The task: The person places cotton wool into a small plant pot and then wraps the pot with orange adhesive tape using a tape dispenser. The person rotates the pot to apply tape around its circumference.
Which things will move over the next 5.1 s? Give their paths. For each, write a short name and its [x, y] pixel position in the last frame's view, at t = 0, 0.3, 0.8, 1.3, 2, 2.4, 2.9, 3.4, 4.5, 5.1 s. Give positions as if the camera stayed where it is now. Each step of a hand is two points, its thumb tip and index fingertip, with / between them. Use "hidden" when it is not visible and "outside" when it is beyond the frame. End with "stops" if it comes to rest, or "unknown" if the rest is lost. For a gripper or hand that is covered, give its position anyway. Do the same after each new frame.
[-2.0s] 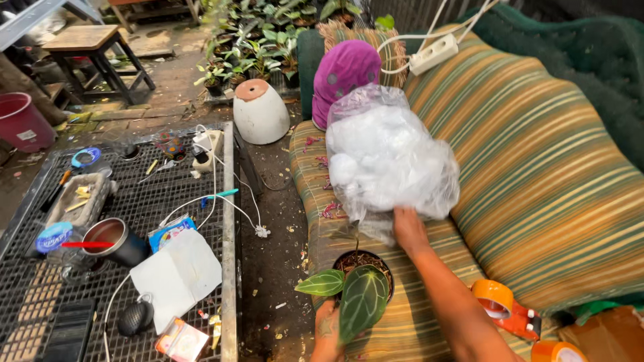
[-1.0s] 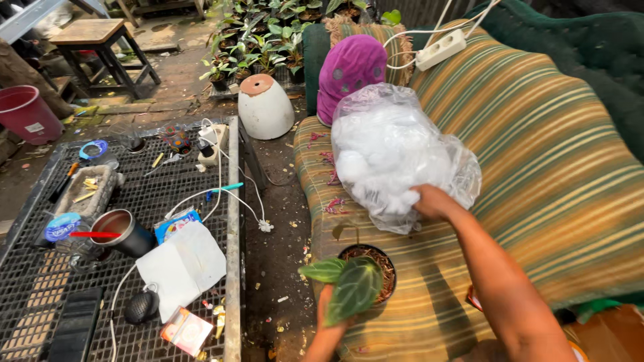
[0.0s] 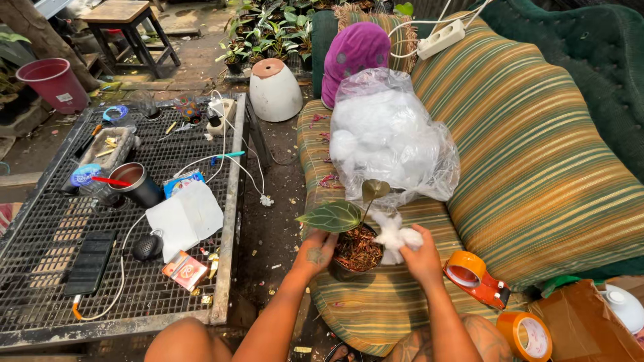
small potted plant: [355, 247] [354, 247] [356, 241] [356, 241] [362, 244] [355, 250] [351, 267] [354, 270] stops
wad of white cotton wool: [394, 237] [398, 251] [407, 272] [364, 272] [392, 246] [380, 249] [375, 262] [365, 247] [349, 255] [351, 250]
left hand: [335, 235]/[334, 223] [340, 240]/[332, 223] [397, 283]/[399, 268] [354, 277]/[356, 268] [350, 241]/[349, 234] [337, 251]/[334, 240] [333, 260]/[333, 253] [334, 250]/[339, 246] [335, 260]/[337, 254] [336, 259]/[338, 252]
right hand: [402, 245]/[412, 228] [400, 249]/[404, 235] [411, 282]/[408, 256] [401, 267]/[401, 242] [401, 239]/[399, 235] [384, 239]/[379, 238] [379, 252]/[378, 253] [361, 243]/[365, 234] [361, 255]/[355, 245] [373, 241]/[368, 233]

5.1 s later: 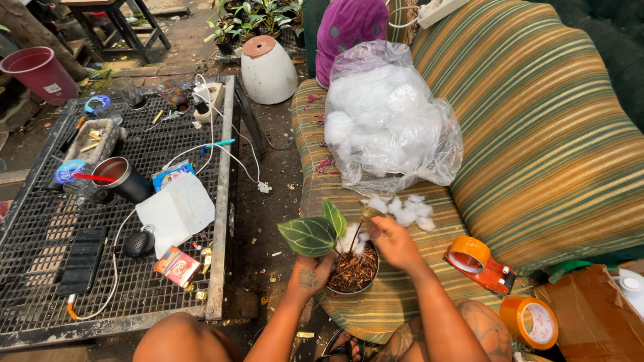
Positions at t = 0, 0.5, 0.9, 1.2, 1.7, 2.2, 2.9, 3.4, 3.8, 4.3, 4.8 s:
tuft of white cotton wool: [413, 212] [411, 216] [421, 228] [409, 304] [403, 256] [410, 232] stops
left hand: [332, 250]/[334, 242] [324, 253]/[324, 245] [396, 322]/[390, 294] [404, 296]/[405, 278] [338, 294]/[347, 283] [348, 293]/[349, 288] [339, 258]/[332, 252] [338, 270]/[329, 251] [338, 288]/[343, 290] [314, 279]/[316, 263] [345, 268]/[337, 253]
right hand: [371, 231]/[367, 222] [400, 229]/[409, 222] [418, 233]/[428, 231] [417, 299]/[408, 288] [405, 270]/[409, 244] [374, 298]/[367, 292] [405, 248]/[405, 239] [375, 261]/[375, 253] [379, 272]/[374, 271] [361, 256]/[365, 246] [355, 263]/[354, 253]

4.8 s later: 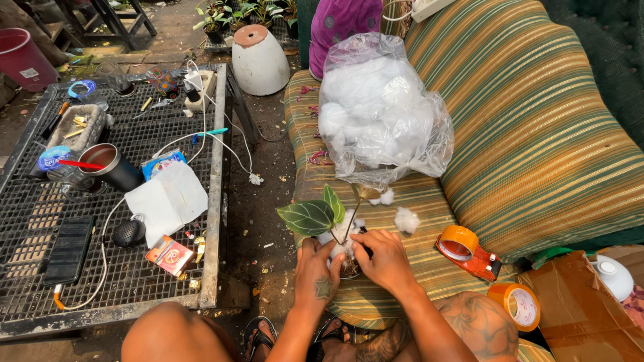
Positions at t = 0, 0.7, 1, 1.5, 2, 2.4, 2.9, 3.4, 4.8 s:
tuft of white cotton wool: [406, 220] [406, 220] [406, 220] [406, 220] [406, 220] [406, 220] [396, 228] [387, 234] [387, 265]
left hand: [342, 254]/[334, 239] [342, 279]/[338, 268] [326, 255]/[327, 251] [325, 228]/[321, 218] [335, 241]/[331, 221] [331, 241]/[334, 223] [331, 241]/[334, 227] [319, 260]/[310, 244] [325, 248]/[311, 246]
right hand: [352, 249]/[351, 239] [350, 280]/[347, 276] [368, 254]/[366, 255] [400, 222]/[399, 215] [366, 232]/[370, 219] [361, 241]/[350, 224] [388, 221]/[391, 202] [396, 243]/[395, 238] [390, 263]/[385, 254]

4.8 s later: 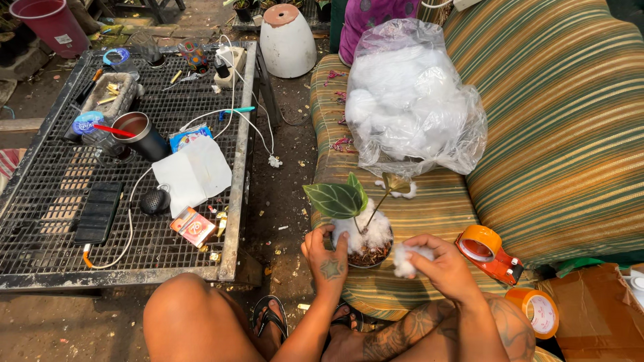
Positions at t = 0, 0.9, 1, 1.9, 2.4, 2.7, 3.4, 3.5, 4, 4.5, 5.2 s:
tuft of white cotton wool: [408, 259] [417, 249] [413, 247] [413, 262] [376, 253] [363, 255] [356, 283] [363, 282] [432, 240] [385, 255] hidden
left hand: [346, 236]/[333, 233] [296, 267]/[297, 259] [273, 266]/[278, 260] [360, 286]/[369, 249] [336, 277]/[344, 250] [338, 279]/[344, 253] [355, 279]/[346, 256] [365, 282]/[356, 261] [364, 264]/[360, 257] [374, 268]/[375, 255] [361, 273]/[355, 259]
right hand: [411, 258]/[406, 248] [413, 249]/[409, 242] [409, 246]/[408, 238] [406, 273]/[400, 253] [375, 261]/[378, 246] [355, 257]/[360, 248] [367, 301]/[360, 279] [370, 294]/[366, 287] [427, 242]/[427, 235] [388, 263]/[384, 255] [406, 205]/[415, 182]

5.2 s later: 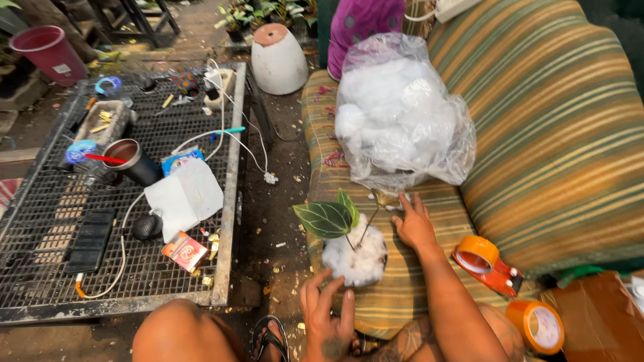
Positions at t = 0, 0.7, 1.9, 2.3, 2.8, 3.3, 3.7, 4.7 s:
orange tape dispenser with tape roll: [486, 265] [486, 265] [486, 265] [486, 265] [486, 265] [486, 265] [486, 265] [483, 252]
small scrap of cotton wool: [401, 202] [411, 290] [443, 253] stops
left hand: [349, 294]/[343, 281] [418, 318]/[398, 281] [390, 311]/[392, 303] [353, 313]/[353, 301] [341, 289]/[334, 278] [349, 262]/[338, 243] [349, 257]/[338, 233] [354, 316]/[328, 289]
right hand: [396, 218]/[404, 194] [414, 304]/[414, 305] [397, 309]/[393, 301] [410, 253]/[405, 244] [384, 256]/[386, 250] [374, 255]/[382, 225] [363, 247]/[357, 231] [477, 250]/[496, 234]

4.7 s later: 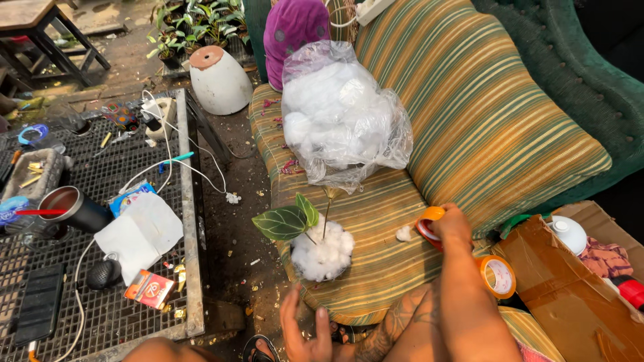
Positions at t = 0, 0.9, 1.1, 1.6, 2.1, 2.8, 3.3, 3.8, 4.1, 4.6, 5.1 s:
orange tape dispenser with tape roll: [433, 226] [331, 307] [309, 331] [336, 300] [341, 300] [340, 308] [338, 313] [341, 313] [344, 311] [363, 304] [369, 301]
left hand: [322, 309]/[294, 289] [291, 294]/[279, 269] [294, 305]/[279, 268] outside/[305, 316] outside/[313, 343] outside/[299, 357] outside outside/[298, 355] outside/[308, 354] outside/[312, 354] outside/[315, 355]
right hand: [429, 226]/[442, 208] [385, 290]/[375, 271] [374, 305]/[355, 271] [386, 278]/[339, 288] [388, 286]/[344, 290] [383, 293]/[341, 293] [384, 301]/[340, 297] [381, 300]/[339, 300] [389, 301]/[343, 304] [406, 303]/[362, 299] [412, 301]/[368, 294]

